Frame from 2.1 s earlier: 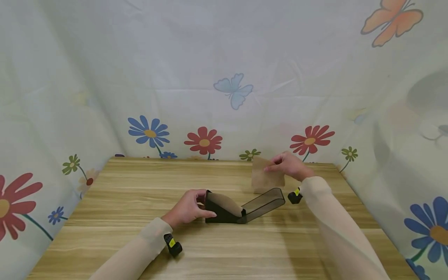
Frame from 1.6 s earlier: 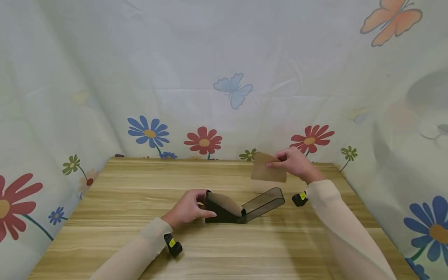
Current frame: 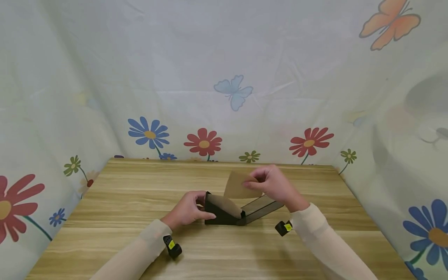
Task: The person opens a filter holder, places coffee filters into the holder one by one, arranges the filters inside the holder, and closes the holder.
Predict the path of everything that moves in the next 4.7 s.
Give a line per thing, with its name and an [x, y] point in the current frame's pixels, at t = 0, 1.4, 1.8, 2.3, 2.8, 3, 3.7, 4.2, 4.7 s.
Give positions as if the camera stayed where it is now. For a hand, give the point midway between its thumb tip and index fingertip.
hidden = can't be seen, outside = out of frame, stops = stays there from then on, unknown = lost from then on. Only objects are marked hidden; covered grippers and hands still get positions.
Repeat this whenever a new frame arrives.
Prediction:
brown paper coffee filter: [240, 186] [227, 200] [225, 203] [224, 204] [222, 204] [222, 204] [220, 204] [220, 205] [224, 207]
right hand: [247, 184] [231, 198] [229, 201] [227, 204] [226, 206] [227, 207] [227, 210] [228, 210] [230, 202]

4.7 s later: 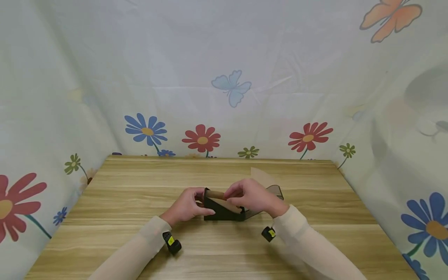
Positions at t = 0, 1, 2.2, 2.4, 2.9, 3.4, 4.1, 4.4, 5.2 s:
right hand: [230, 198] [263, 168] [262, 174] [262, 175] [263, 175] [263, 180] [266, 175] [267, 175] [263, 170]

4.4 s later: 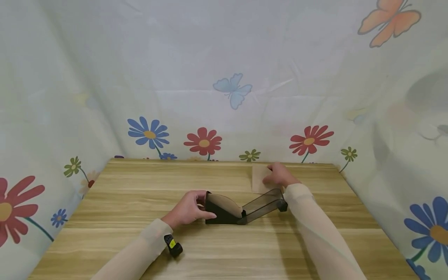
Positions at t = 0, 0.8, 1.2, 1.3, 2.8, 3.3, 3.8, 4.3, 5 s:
brown paper coffee filter: [261, 179] [261, 175] [260, 174] [259, 173] [242, 182] [234, 192] [229, 199] [227, 202] [224, 202]
right hand: [268, 178] [265, 174] [268, 170] [267, 170] [253, 179] [242, 190] [233, 197] [232, 201] [228, 202]

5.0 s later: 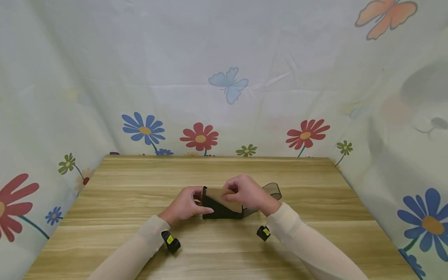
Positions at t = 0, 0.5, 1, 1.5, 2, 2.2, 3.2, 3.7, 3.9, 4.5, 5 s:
right hand: [226, 197] [224, 196] [223, 197] [224, 195] [224, 197] [224, 199] [224, 202] [224, 201] [224, 199] [245, 182] [264, 185]

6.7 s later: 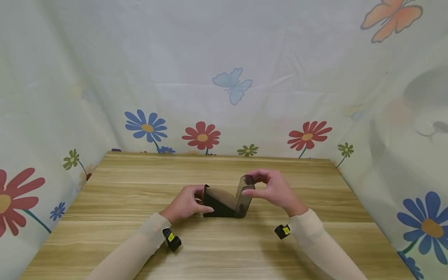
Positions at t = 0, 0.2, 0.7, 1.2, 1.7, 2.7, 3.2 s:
black filter holder with clear hinged lid: [223, 207] [222, 207] [222, 207] [222, 207] [221, 207] [220, 201] [220, 195]
right hand: [246, 185] [234, 185] [218, 188] [214, 189] [212, 190] [225, 200] [226, 195]

